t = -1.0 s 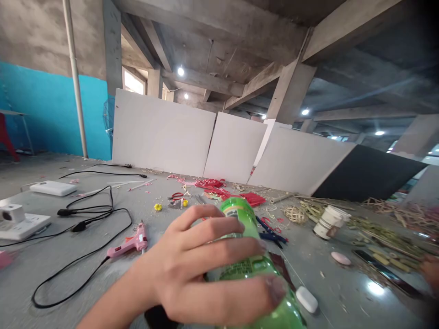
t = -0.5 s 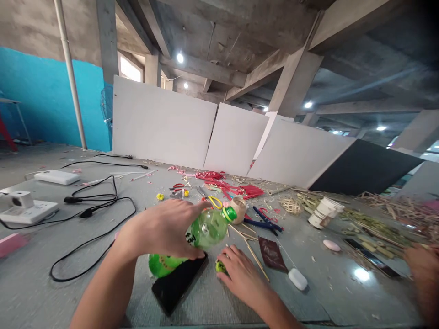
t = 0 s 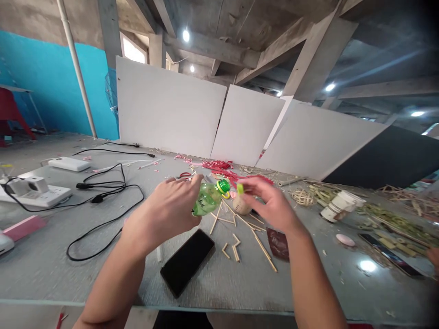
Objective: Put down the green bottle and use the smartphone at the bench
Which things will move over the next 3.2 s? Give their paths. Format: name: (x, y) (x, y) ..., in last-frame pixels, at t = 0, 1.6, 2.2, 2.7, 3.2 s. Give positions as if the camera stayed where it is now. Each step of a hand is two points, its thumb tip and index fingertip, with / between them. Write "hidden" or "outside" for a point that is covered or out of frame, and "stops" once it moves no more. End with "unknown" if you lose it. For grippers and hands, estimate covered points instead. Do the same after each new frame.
green plastic bottle: (204, 198) (255, 199) (220, 170) (256, 269) (267, 229)
lime green bottle cap: (240, 188) (311, 181) (265, 189) (342, 260) (314, 225)
left hand: (196, 209)/(202, 184) (259, 226)/(265, 172) (226, 185)/(255, 172) (245, 294)/(256, 248) (257, 247)/(265, 218)
right hand: (241, 196)/(237, 185) (300, 203)/(308, 170) (269, 172)/(252, 162) outside/(295, 293) (273, 220)/(259, 216)

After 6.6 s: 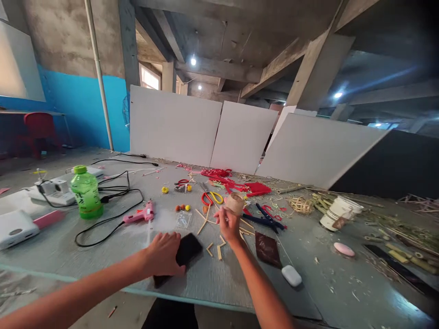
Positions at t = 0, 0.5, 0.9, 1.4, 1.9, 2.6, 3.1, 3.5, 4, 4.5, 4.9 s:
black smartphone: (181, 256) (190, 208) (190, 227) stops
left hand: (184, 265)/(179, 243) (193, 205)/(193, 205) (197, 218)/(200, 227) (189, 209)/(204, 225) (184, 206)/(202, 221) (185, 208)/(198, 221) (185, 209)/(200, 218) (185, 208)/(201, 216) (189, 216)/(201, 222) (188, 207)/(201, 219) (187, 206)/(203, 219)
right hand: (221, 207)/(215, 218) (231, 209)/(218, 220) (221, 218)/(209, 229) (210, 221)/(205, 217) (197, 236)/(204, 212) (190, 259)/(205, 214) (192, 247)/(205, 214) (196, 233)/(203, 212) (197, 232)/(203, 212) (200, 230)/(202, 211) (198, 237)/(203, 212)

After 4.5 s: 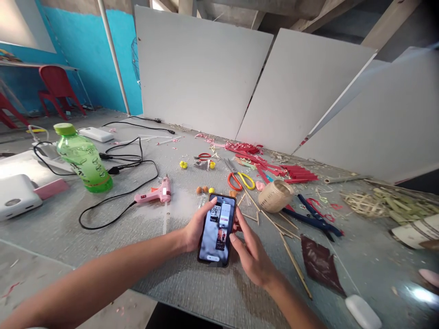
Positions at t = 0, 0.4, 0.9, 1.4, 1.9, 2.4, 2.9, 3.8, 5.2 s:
black smartphone: (217, 229) (217, 230) (217, 231) (217, 232) (217, 232) (217, 230) (218, 233) (218, 237) (216, 244)
right hand: (232, 233)/(235, 205) (228, 241)/(237, 208) (216, 253)/(238, 210) (221, 258)/(237, 210) (216, 265)/(238, 210) (220, 250)/(236, 208) (223, 236)/(234, 206) (237, 229)/(232, 208) (221, 265)/(233, 206)

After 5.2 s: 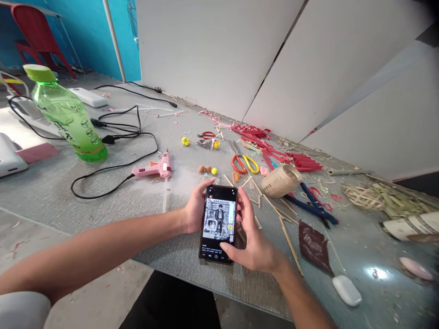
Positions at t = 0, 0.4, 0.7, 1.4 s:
right hand: (222, 243)/(240, 187) (225, 241)/(240, 189) (231, 235)/(240, 189) (239, 234)/(239, 190)

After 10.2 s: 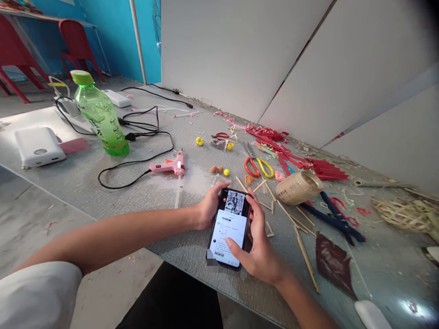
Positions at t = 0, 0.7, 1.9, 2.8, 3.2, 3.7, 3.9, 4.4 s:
right hand: (230, 236)/(248, 198) (239, 242)/(249, 198) (232, 240)/(250, 194) (244, 225)/(256, 192) (242, 235)/(254, 193) (241, 235)/(254, 194) (240, 232)/(253, 194) (239, 229)/(252, 193)

